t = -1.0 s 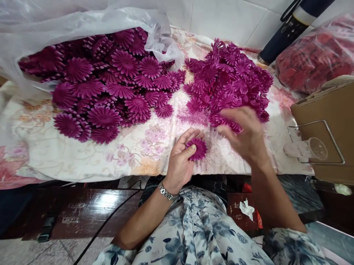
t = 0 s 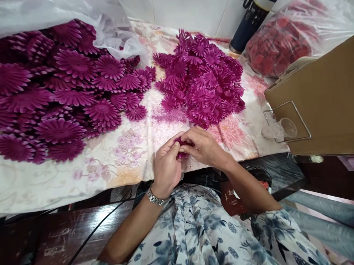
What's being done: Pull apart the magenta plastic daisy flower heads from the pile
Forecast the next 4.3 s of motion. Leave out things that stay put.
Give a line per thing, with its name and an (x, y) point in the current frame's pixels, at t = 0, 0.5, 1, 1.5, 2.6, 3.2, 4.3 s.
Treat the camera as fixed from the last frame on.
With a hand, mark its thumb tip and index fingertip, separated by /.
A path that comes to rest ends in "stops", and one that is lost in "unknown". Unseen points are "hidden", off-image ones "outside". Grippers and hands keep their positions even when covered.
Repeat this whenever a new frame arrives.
stack of magenta daisy flower heads: (181, 146) (189, 144) (183, 152) (184, 145) (184, 148) (182, 148) (179, 146)
right hand: (184, 142)/(188, 140) (199, 127)/(195, 131) (182, 149)/(188, 152) (211, 105)/(213, 101) (186, 137)/(188, 144) (181, 144)/(183, 148) (184, 141)/(182, 145)

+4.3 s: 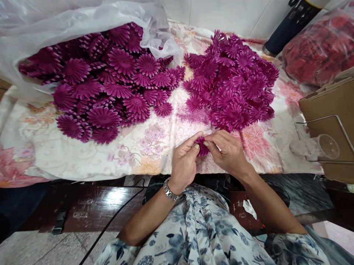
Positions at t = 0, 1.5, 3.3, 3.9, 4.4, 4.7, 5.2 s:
stack of magenta daisy flower heads: (201, 146) (202, 143) (210, 144) (200, 143) (196, 147) (195, 146) (198, 147)
left hand: (203, 144)/(203, 133) (202, 142)/(201, 135) (206, 138)/(203, 139) (204, 145)/(205, 137) (199, 143)/(198, 138) (194, 143)/(193, 139) (200, 146)/(197, 141)
right hand: (207, 142)/(204, 145) (253, 98)/(259, 84) unknown

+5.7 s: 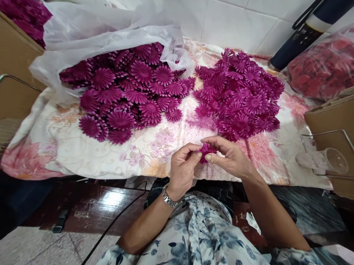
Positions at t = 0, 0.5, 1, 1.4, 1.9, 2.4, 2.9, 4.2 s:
stack of magenta daisy flower heads: (206, 152) (204, 149) (202, 152) (203, 152) (205, 153) (205, 155) (199, 153) (199, 158)
left hand: (204, 152)/(202, 150) (199, 147)/(202, 151) (200, 147)/(203, 140) (207, 154)/(206, 142) (207, 154)/(207, 143) (206, 156)/(207, 147) (199, 152)/(197, 144) (209, 159)/(209, 159)
right hand: (205, 156)/(203, 143) (207, 153)/(208, 154) (208, 156)/(204, 156) (207, 154)/(204, 157) (211, 153)/(208, 157) (211, 153)/(210, 159) (219, 150)/(218, 153) (211, 157)/(210, 159)

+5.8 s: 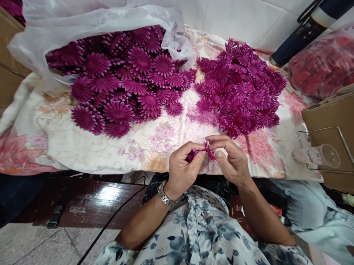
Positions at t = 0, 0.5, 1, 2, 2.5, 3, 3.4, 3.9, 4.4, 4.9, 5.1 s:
stack of magenta daisy flower heads: (191, 155) (192, 157) (200, 145) (207, 149) (197, 149) (193, 146) (195, 145) (189, 146) (199, 148) (197, 146) (200, 146)
magenta daisy flower head: hidden hidden hidden hidden (212, 143) (217, 137) hidden hidden hidden hidden hidden
left hand: (205, 152)/(207, 153) (204, 153)/(206, 153) (198, 144)/(201, 137) (204, 148)/(204, 141) (201, 143)/(195, 143) (202, 142)/(196, 144) (201, 142)/(198, 142) (198, 140)/(197, 140) (202, 145)/(199, 143) (205, 146)/(200, 152) (206, 147)/(199, 153)
right hand: (214, 154)/(210, 152) (213, 151)/(210, 153) (223, 133)/(225, 123) (212, 145)/(207, 143) (219, 142)/(214, 142) (224, 130)/(218, 129) (230, 118)/(237, 101) (229, 122)/(225, 121) (203, 148)/(200, 145) (210, 144)/(209, 146) (211, 143)/(213, 149)

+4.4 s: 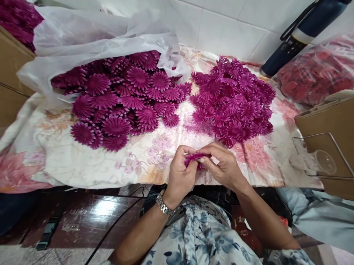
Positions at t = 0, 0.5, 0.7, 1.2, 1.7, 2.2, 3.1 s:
stack of magenta daisy flower heads: (195, 159) (193, 158) (197, 157) (187, 160) (189, 158) (194, 156) hidden
left hand: (198, 157)/(195, 154) (201, 158)/(196, 163) (201, 159)/(195, 164) (193, 156)/(185, 158) (198, 158)/(191, 159) (196, 156)/(194, 154) (205, 157)/(200, 137)
right hand: (199, 160)/(196, 156) (205, 156)/(205, 158) (206, 155)/(209, 160) (208, 155)/(217, 164) (213, 148)/(219, 155) (200, 153)/(200, 154) (234, 118)/(234, 110)

